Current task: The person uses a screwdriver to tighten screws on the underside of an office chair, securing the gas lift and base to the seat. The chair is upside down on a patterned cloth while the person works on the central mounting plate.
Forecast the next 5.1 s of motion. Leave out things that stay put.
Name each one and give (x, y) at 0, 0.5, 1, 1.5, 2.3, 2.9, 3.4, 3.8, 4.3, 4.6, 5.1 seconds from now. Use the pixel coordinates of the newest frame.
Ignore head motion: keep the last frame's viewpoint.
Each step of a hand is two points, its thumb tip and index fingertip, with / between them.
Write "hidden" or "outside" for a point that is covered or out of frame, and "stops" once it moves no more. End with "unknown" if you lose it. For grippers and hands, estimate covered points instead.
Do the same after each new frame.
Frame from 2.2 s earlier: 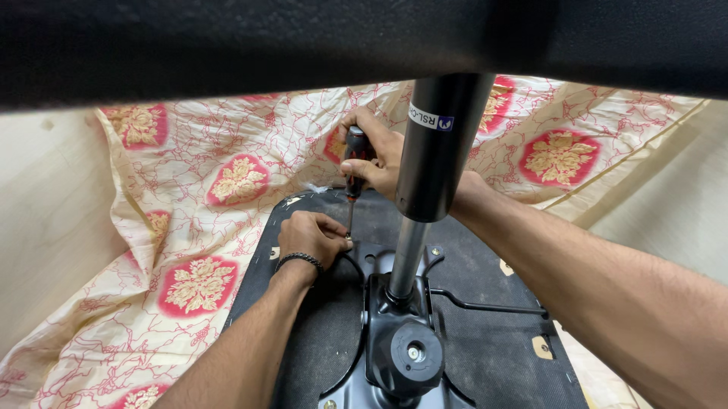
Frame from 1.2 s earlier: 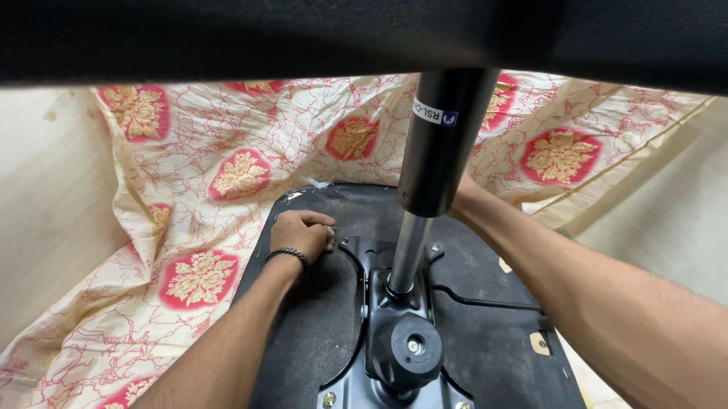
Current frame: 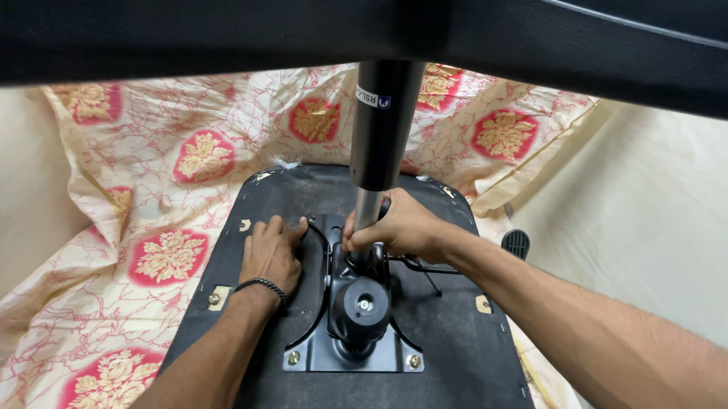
black and red screwdriver: (407, 257) (410, 257) (435, 238) (493, 291) (521, 405) outside (510, 395) (479, 381) (476, 372) (479, 365) (474, 361)
left hand: (290, 253)/(306, 219) (290, 255)/(302, 214) (301, 271)/(302, 250) (294, 275)/(305, 269) (395, 408)/(403, 375) outside/(420, 374) outside/(422, 375) outside/(418, 371) outside/(419, 364) outside/(418, 366) outside/(415, 364)
right hand: (352, 248)/(352, 238) (350, 253)/(350, 237) (406, 220)/(417, 216) (507, 290)/(524, 268) outside/(531, 377) outside/(540, 387) outside/(508, 381) (494, 402)/(529, 370) (475, 368)/(498, 362) (487, 394)/(488, 337) (475, 352)/(499, 356)

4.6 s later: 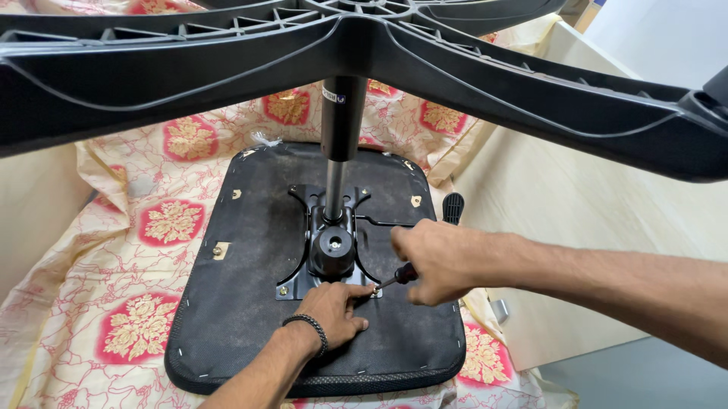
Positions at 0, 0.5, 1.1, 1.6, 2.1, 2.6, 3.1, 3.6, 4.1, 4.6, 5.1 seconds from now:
right hand: (408, 289)/(412, 257) (406, 271)/(422, 273) (421, 284)/(440, 275) (413, 274)/(436, 283) (420, 285)/(439, 271) (413, 282)/(432, 267) (418, 282)/(433, 279) (439, 283)/(430, 275) (412, 278)/(432, 290) (431, 285)/(439, 276) (428, 285)/(440, 275)

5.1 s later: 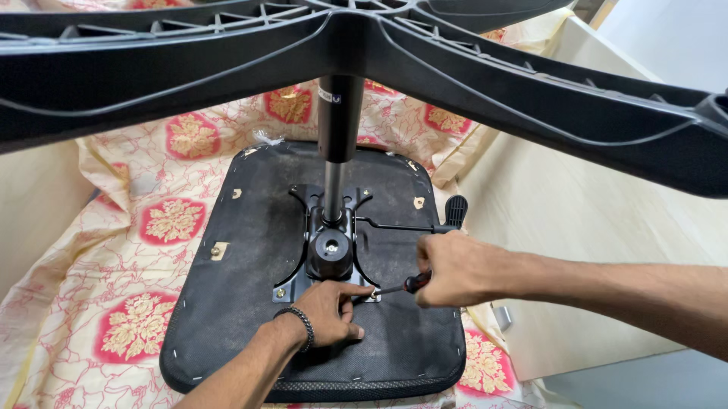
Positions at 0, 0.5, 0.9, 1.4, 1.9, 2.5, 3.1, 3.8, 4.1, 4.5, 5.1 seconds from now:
right hand: (429, 289)/(441, 279) (424, 291)/(438, 284) (432, 290)/(438, 273) (414, 281)/(427, 286) (433, 293)/(424, 277) (418, 290)/(435, 274) (410, 279)/(431, 290) (418, 291)/(433, 282) (420, 273)/(431, 282) (423, 288)/(430, 272) (438, 286)/(432, 275)

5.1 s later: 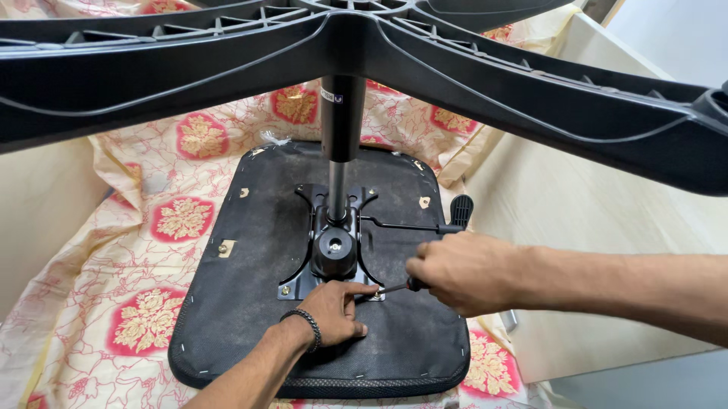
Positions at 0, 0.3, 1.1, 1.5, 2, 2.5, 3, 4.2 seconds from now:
right hand: (442, 286)/(436, 274) (425, 292)/(437, 285) (427, 290)/(431, 275) (409, 275)/(429, 287) (426, 288)/(426, 276) (429, 279)/(424, 261) (408, 280)/(431, 284) (417, 284)/(437, 277)

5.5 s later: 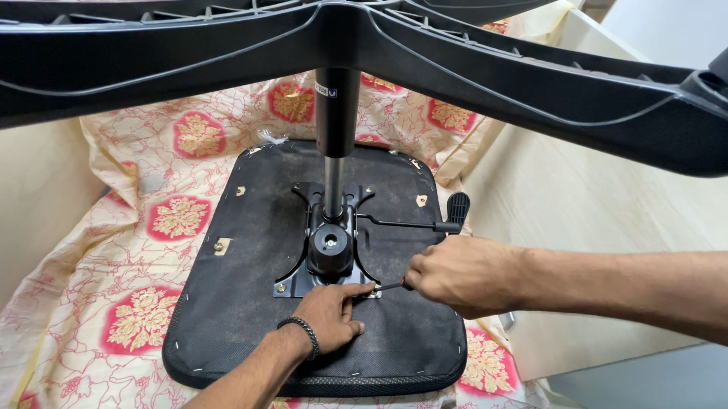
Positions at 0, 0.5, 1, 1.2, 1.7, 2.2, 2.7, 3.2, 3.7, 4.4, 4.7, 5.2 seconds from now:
black and red screwdriver: (408, 283) (408, 274) (410, 281) (410, 284) (405, 280) (400, 279) (397, 286) (397, 286) (402, 269) (405, 235) (399, 203) (355, 165)
left hand: (359, 329)/(372, 286) (358, 323)/(370, 284) (352, 329)/(368, 292) (351, 331)/(370, 296) (357, 327)/(366, 292) (358, 328)/(370, 309) (360, 341)/(372, 313) (342, 333)/(350, 317) (314, 318)/(325, 318) (269, 225)/(276, 222) (276, 190)/(281, 187) (294, 183)/(289, 179)
right hand: (436, 287)/(425, 274) (406, 273)/(421, 274) (438, 284)/(432, 274) (435, 291)/(433, 278) (415, 291)/(436, 287) (408, 286)/(426, 280) (406, 277)/(428, 272) (397, 277)/(421, 290) (399, 263)/(430, 278) (412, 234)/(418, 253) (402, 198)/(407, 217) (355, 176)/(364, 165)

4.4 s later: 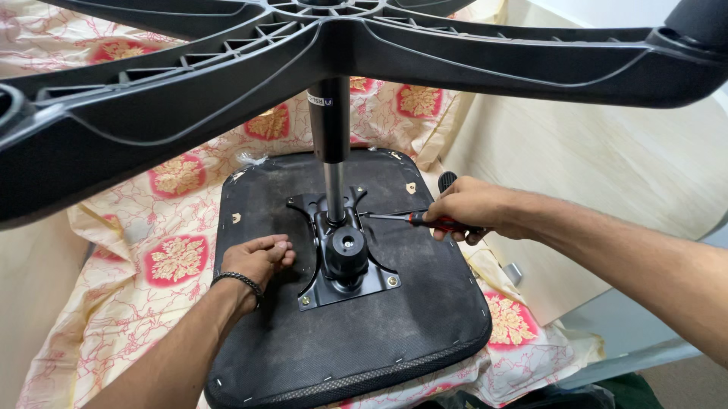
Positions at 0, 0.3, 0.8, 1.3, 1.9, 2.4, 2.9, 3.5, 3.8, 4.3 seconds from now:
black and red screwdriver: (421, 218) (404, 192) (351, 168) (327, 171) (320, 170) (316, 163) (308, 154) (298, 153) (297, 152) (288, 153)
left hand: (283, 243)/(287, 239) (280, 209)/(283, 205) (292, 199)/(286, 196) (294, 201)/(288, 194) (294, 203)/(290, 196) (298, 201)/(290, 195) (297, 201)/(288, 195) (300, 202)/(290, 199) (300, 204)/(291, 200) (296, 201)/(289, 194)
right hand: (428, 215)/(437, 231) (406, 187)/(414, 202) (353, 177)/(358, 165) (332, 172)/(339, 160) (327, 168)/(335, 160) (324, 167)/(325, 157) (310, 155)/(310, 126) (294, 149)/(292, 121) (295, 148)/(291, 116) (283, 151)/(276, 124)

